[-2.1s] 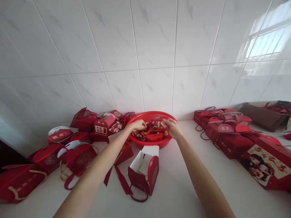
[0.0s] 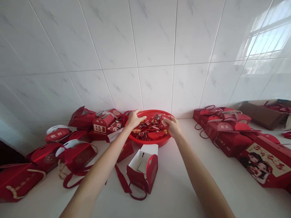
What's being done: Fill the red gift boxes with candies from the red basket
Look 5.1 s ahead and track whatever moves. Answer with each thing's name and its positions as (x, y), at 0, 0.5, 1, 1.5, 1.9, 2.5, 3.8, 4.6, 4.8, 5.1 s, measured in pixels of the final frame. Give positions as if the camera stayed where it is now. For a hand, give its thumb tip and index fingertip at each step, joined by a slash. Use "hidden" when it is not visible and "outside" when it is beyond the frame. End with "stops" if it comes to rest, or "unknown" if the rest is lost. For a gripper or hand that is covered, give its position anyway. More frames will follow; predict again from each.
red gift box with red cord handles: (143, 170) (143, 170) (143, 170) (143, 170) (143, 170) (143, 170) (138, 176) (139, 176) (136, 177) (148, 183)
handful of red wrapped candies: (164, 121) (163, 122) (164, 122) (163, 123) (164, 123) (163, 123) (139, 150) (135, 176) stops
red candy packet with white dots: hidden hidden hidden (141, 130) (141, 129) (142, 140) hidden hidden hidden hidden
right hand: (162, 117)/(164, 118) (161, 118)/(164, 118) (161, 118)/(163, 118) (161, 118)/(164, 118) (161, 118)/(164, 118) (160, 119)/(163, 118) (136, 152)/(133, 154) (135, 158)/(130, 161) (143, 179)/(139, 174) (160, 186)/(158, 182)

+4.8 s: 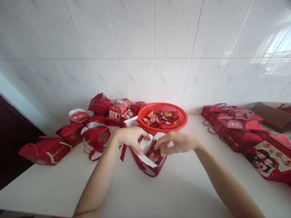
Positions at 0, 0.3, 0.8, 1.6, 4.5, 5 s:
red gift box with red cord handles: (151, 156) (162, 162) (171, 160) (177, 164) (273, 189) (273, 189)
left hand: (141, 156)/(150, 142) (153, 163)/(162, 145) (165, 151)/(164, 133) (173, 167)/(174, 151) (45, 132)/(38, 135) (22, 150)/(19, 152)
right hand: (161, 156)/(156, 153) (176, 163)/(173, 160) (183, 153)/(179, 145) (178, 154)/(174, 146) unknown

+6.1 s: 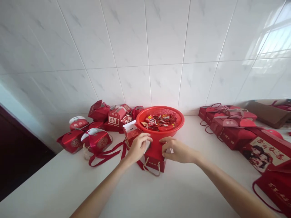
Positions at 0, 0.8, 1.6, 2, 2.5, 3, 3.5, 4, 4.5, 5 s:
red gift box with gold emblem and beige rope handles: (156, 156) (158, 158) (162, 156) (162, 153) stops
red gift box with rounded red flaps: (71, 141) (71, 141) (71, 141) (71, 141) (78, 140) (71, 142) stops
handful of red and white candy packets: hidden hidden hidden hidden hidden hidden hidden (160, 113) (171, 110) (174, 109)
left hand: (144, 141)/(152, 143) (152, 147)/(156, 148) (153, 165)/(156, 161) (108, 124)/(108, 123) (84, 130)/(80, 132) unknown
right hand: (164, 155)/(164, 160) (168, 153)/(161, 145) (169, 151)/(163, 141) (175, 132)/(173, 135) (175, 136)/(173, 138) (175, 136)/(172, 137) (174, 134)/(171, 135) (174, 117)/(173, 114) (169, 107)/(170, 110) (171, 108)/(172, 109)

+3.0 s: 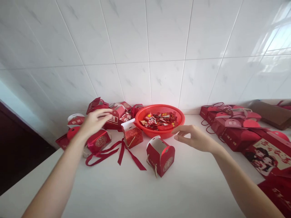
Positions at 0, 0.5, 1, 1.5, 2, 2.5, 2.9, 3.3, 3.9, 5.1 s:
handful of red and white candy packets: hidden hidden (160, 111) (171, 109) (174, 108) (172, 109) (173, 110) (173, 110) (174, 109) (175, 112)
right hand: (174, 136)/(171, 137) (173, 134)/(170, 136) (173, 116)/(173, 113) (169, 106)/(170, 109) (171, 106)/(172, 108) (168, 108)/(169, 109) (168, 107)/(170, 109) (170, 107)/(172, 109) (172, 107)/(173, 108) (176, 107)/(177, 108)

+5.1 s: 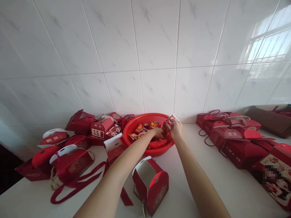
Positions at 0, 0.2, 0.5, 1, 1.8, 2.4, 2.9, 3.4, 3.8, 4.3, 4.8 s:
red gift box with gold emblem and beige rope handles: (151, 185) (151, 185) (151, 185) (151, 185) (151, 185) (151, 185) (151, 185) (151, 185) (148, 199) (152, 192) (152, 184)
handful of red and white candy packets: (169, 124) (169, 124) (169, 124) (166, 123) (164, 123) (163, 124) (163, 126) (135, 157) (135, 173) (138, 179) (142, 192)
left hand: (166, 134)/(166, 133) (165, 130)/(165, 129) (164, 129)/(162, 128) (156, 119)/(153, 120) (153, 117)/(153, 117) (143, 135)/(146, 132) (142, 131)/(144, 130) (144, 169)/(147, 165) (133, 184)/(144, 164) (139, 196)/(148, 161) (139, 197)/(145, 156)
right hand: (170, 118)/(172, 119) (170, 118)/(171, 119) (169, 118)/(170, 119) (164, 119)/(166, 119) (162, 120)/(163, 118) (163, 120)/(164, 119) (162, 120)/(164, 119) (138, 155)/(135, 148) (136, 175)/(135, 168) (136, 177)/(143, 173) (156, 164)/(151, 163)

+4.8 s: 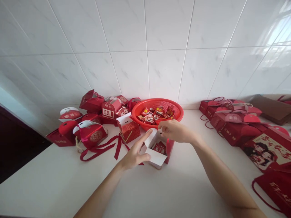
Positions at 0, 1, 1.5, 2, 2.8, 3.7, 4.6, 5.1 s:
red gift box with gold emblem and beige rope handles: (159, 149) (154, 144) (156, 147) (159, 150) (164, 156) (170, 158) (163, 152) (171, 151)
left hand: (150, 157)/(152, 130) (147, 142)/(147, 126) (151, 141)/(148, 131) (154, 144)/(157, 140) (152, 153)/(156, 142) (143, 140)/(145, 131) (162, 153)/(161, 140) (153, 156)/(156, 137)
right hand: (163, 136)/(159, 135) (162, 140)/(157, 131) (169, 139)/(165, 125) (175, 141)/(168, 136) (171, 143)/(166, 135) (177, 135)/(173, 138) (173, 145)/(174, 149) (180, 145)/(177, 134)

